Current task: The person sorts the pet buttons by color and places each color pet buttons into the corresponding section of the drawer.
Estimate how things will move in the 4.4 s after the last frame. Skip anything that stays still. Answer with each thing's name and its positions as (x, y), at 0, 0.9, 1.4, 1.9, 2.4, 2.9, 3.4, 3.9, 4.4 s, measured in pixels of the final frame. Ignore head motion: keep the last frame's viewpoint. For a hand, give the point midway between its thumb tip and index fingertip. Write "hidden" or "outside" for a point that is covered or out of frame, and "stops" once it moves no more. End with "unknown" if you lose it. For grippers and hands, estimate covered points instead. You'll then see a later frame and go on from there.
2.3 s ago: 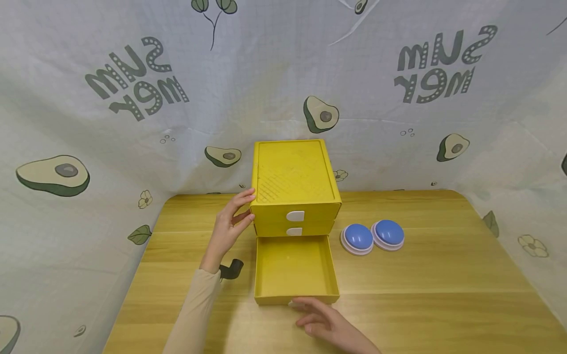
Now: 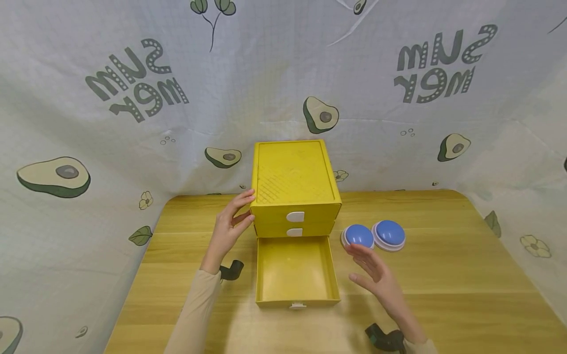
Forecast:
blue pet button: (358, 238) (358, 238) (358, 238) (357, 239) (356, 242) (360, 241) (362, 242) (353, 250) (330, 260)
right hand: (364, 261) (371, 241) (372, 239) (371, 238) (369, 241) (373, 241) (375, 241) (367, 250) (342, 260)

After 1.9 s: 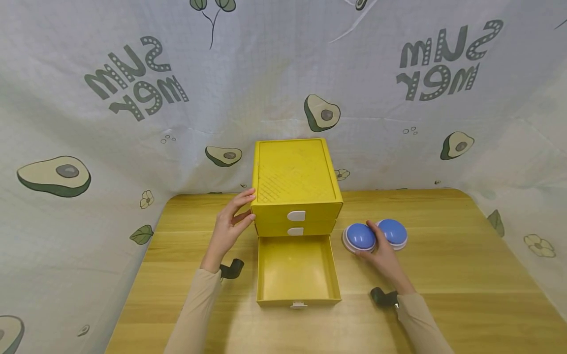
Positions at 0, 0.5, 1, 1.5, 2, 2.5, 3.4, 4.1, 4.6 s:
blue pet button: (359, 238) (357, 241) (361, 241) (364, 242) (354, 249) (332, 260) (288, 272) (279, 275) (279, 283)
right hand: (373, 237) (371, 240) (375, 240) (377, 240) (369, 249) (344, 260) (297, 273) (289, 277) (287, 276)

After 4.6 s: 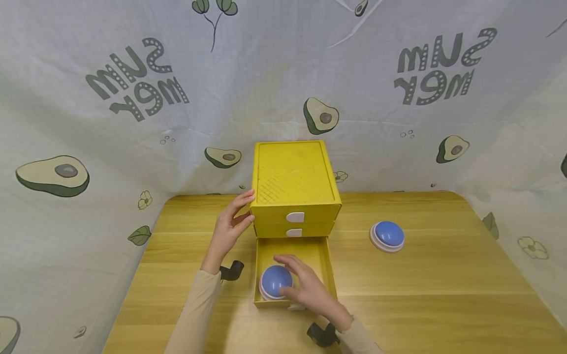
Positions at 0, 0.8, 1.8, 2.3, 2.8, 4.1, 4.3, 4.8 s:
right hand: (286, 277) (302, 270) (350, 256) (364, 253) (377, 249) (398, 240) (401, 240) (406, 237)

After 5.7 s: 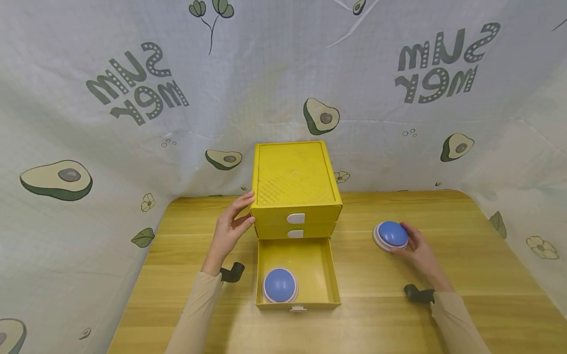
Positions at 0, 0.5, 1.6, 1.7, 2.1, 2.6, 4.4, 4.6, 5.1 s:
blue pet button: (391, 235) (391, 236) (384, 241) (381, 242) (371, 245) (355, 249) (314, 271) (314, 271) (311, 275)
right hand: (410, 236) (407, 236) (402, 240) (400, 242) (389, 245) (371, 250) (327, 272) stops

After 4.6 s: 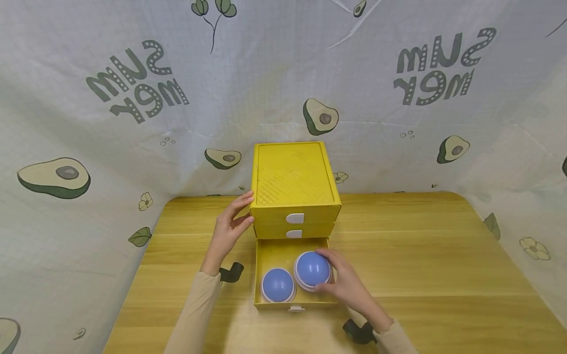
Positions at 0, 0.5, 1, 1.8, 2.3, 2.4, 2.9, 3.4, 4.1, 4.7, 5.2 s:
right hand: (325, 273) (325, 270) (329, 264) (333, 279) (329, 305) (327, 311) (321, 320) (317, 323) (315, 322) (313, 309) (311, 290)

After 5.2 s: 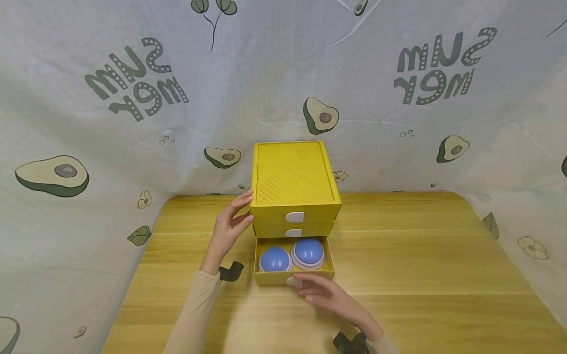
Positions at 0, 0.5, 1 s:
yellow drawer with white handle: (294, 262) (293, 255) (292, 250)
right hand: (310, 290) (308, 275) (306, 264)

